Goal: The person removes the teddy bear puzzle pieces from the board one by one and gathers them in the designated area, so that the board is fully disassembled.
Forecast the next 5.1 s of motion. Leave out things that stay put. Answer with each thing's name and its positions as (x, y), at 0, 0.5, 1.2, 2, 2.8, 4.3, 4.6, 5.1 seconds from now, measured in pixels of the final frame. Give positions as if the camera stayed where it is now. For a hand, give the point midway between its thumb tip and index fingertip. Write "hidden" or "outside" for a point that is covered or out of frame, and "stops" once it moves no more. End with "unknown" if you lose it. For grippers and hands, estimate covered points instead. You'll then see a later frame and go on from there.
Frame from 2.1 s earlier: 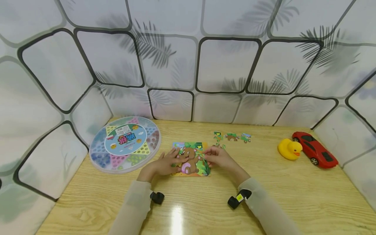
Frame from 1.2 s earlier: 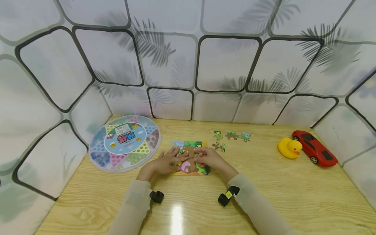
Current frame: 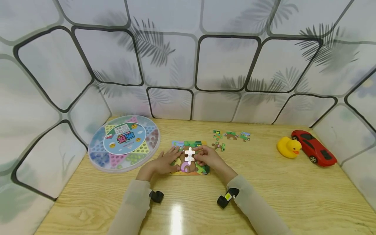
brown bear torso puzzle piece: (190, 155) (189, 155) (190, 154) (216, 149) (233, 146) stops
right hand: (194, 153) (194, 151) (195, 150) (219, 144) (238, 142) (233, 141) (227, 142) (207, 147)

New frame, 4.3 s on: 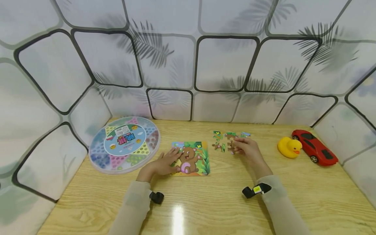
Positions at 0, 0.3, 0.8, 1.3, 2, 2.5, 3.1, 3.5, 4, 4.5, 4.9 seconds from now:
right hand: (233, 141) (227, 143) (207, 148) (189, 155) (185, 158) (185, 158) (186, 156) stops

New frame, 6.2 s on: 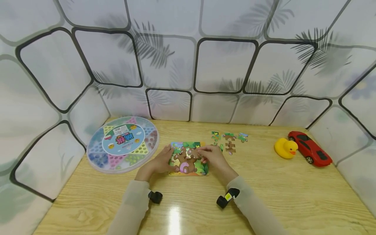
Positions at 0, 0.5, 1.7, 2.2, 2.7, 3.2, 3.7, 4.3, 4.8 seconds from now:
bear cheek and paw puzzle piece: (192, 153) (222, 146) (242, 148) stops
right hand: (198, 151) (227, 143) (249, 146) (251, 144) (239, 143) (212, 160) (202, 165) stops

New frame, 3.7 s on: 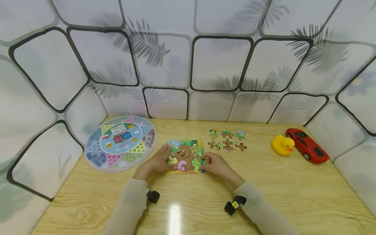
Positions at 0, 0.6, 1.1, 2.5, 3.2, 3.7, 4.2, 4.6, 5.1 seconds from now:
green leafy corner puzzle piece: (199, 166) (198, 166) (199, 165) (199, 163) (219, 156) (245, 150) (254, 149) stops
left hand: (174, 156) (175, 166) (176, 169) stops
right hand: (199, 163) (199, 164) (199, 164) (203, 159) (221, 152) (247, 146) (257, 145) stops

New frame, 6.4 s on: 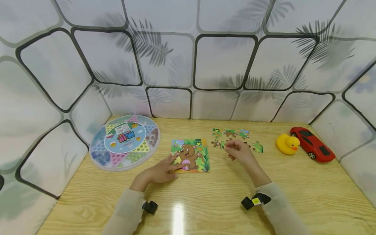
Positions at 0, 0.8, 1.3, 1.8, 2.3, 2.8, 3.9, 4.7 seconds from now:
pink and brown bear belly puzzle piece: (189, 166) (189, 166) (189, 166) (189, 166) (188, 166) (188, 164) (189, 164) (205, 157)
right hand: (224, 147) (192, 163) (193, 162) (192, 163) (193, 163) (194, 161) (194, 160) (211, 153)

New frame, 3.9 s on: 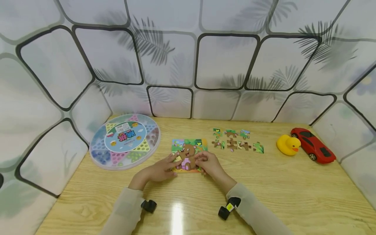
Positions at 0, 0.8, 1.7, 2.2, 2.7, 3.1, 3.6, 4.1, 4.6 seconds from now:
pink and brown bear belly puzzle piece: (189, 164) (205, 157) (222, 156) stops
right hand: (194, 160) (211, 153) (229, 152) (229, 152) (215, 150) (198, 153) (185, 159) (184, 162) (185, 162)

